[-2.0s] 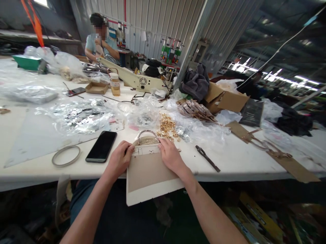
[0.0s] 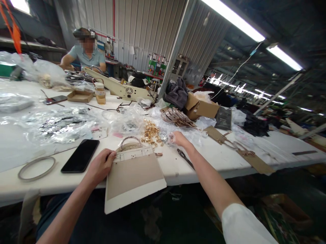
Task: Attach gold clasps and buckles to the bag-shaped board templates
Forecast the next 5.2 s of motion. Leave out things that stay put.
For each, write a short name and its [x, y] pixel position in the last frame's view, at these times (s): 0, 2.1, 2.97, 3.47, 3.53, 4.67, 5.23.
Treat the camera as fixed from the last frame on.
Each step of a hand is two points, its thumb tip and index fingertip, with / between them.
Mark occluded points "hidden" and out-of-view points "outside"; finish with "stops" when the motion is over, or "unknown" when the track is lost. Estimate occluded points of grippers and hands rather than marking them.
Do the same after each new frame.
beige bag-shaped board with handle: [134, 175] hidden [132, 178] [128, 181] [128, 181] [133, 180] [134, 179]
small silver clasp plate: [171, 138] hidden hidden [134, 161] [134, 161] [135, 157] [131, 158]

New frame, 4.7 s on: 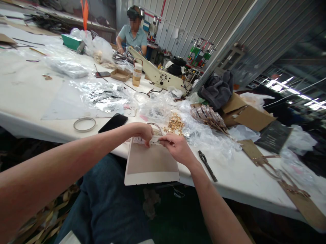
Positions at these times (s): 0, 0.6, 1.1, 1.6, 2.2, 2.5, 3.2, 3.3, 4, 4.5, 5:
black metal punch tool: [207, 166] [207, 166] [207, 166] [207, 166] [207, 166] [207, 166] [204, 152] [192, 144] [168, 138] stops
small silver clasp plate: [158, 141] [153, 141] [152, 140] [152, 142] [154, 142] [155, 142] [154, 143] [154, 143] [152, 143] stops
right hand: [162, 142]/[158, 143] [159, 141]/[155, 143] [160, 143]/[152, 142] [159, 147]/[151, 146] [159, 146]/[152, 144] [187, 145]/[186, 138] [214, 138]/[207, 151] [200, 126]/[196, 146] [173, 123]/[171, 141] stops

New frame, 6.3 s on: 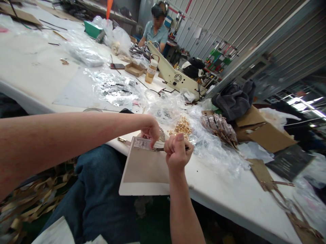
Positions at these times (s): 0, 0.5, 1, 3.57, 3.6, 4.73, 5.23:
black metal punch tool: [171, 149] [171, 150] [171, 150] [169, 143] [168, 143] [168, 140] [169, 148]
left hand: [150, 154]/[154, 155] [150, 153]/[156, 154] [151, 152]/[153, 150] [149, 154]/[152, 147] stops
right hand: [181, 133]/[176, 152] [181, 134]/[176, 154] [177, 135]/[173, 154] [175, 120]/[173, 140] [175, 118]/[173, 139] [171, 111]/[175, 132] [181, 129]/[177, 150]

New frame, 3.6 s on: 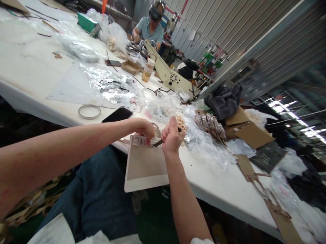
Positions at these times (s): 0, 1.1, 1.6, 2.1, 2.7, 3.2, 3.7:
right hand: [174, 115]/[171, 135] [170, 109]/[173, 128] [180, 124]/[175, 144] [176, 120]/[172, 140] [174, 105]/[175, 124] [170, 115]/[171, 134] [181, 122]/[176, 141]

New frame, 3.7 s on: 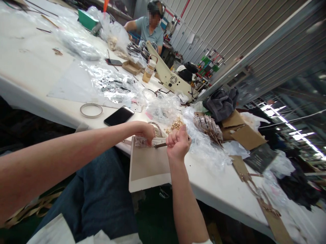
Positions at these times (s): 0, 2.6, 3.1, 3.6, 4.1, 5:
black metal punch tool: [172, 142] [163, 146] [161, 133] [164, 140] [172, 143] [185, 156]
right hand: [184, 123]/[177, 142] [174, 128]/[169, 147] [169, 106]/[170, 126] [171, 120]/[168, 139] [186, 124]/[177, 142] [184, 145]/[184, 148]

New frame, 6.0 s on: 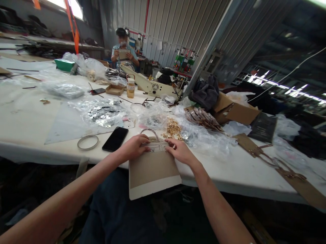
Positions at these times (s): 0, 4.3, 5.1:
beige bag-shaped board with handle: [154, 169] [139, 164] [138, 166]
small silver clasp plate: [152, 148] [137, 146] [139, 146]
left hand: [150, 148]/[152, 146] [91, 168]/[89, 166] [123, 144]/[119, 148]

